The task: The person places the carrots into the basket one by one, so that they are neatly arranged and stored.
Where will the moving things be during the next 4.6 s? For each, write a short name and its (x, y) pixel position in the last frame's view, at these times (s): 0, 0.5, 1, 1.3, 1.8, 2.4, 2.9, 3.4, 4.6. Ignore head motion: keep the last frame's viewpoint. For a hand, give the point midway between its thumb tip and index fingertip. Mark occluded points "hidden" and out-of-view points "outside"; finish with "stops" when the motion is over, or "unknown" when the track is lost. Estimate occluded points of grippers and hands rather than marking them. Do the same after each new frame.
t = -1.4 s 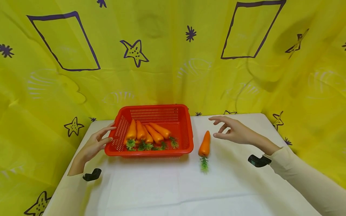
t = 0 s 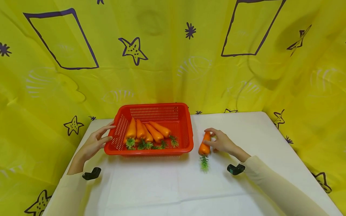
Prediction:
orange toy carrot with green leaves: (205, 146) (205, 146) (206, 146) (207, 147) (212, 141) (214, 135) (197, 123) (172, 118) (151, 128)
right hand: (206, 137) (204, 139) (205, 140) (205, 140) (210, 136) (212, 130) (194, 118) (168, 115) (148, 126)

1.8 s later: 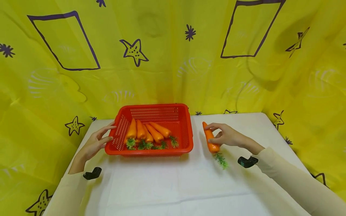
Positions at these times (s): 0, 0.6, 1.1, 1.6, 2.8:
orange toy carrot with green leaves: (211, 141) (214, 135) (197, 123) (172, 119) (152, 129)
right hand: (210, 137) (211, 130) (194, 118) (169, 115) (148, 126)

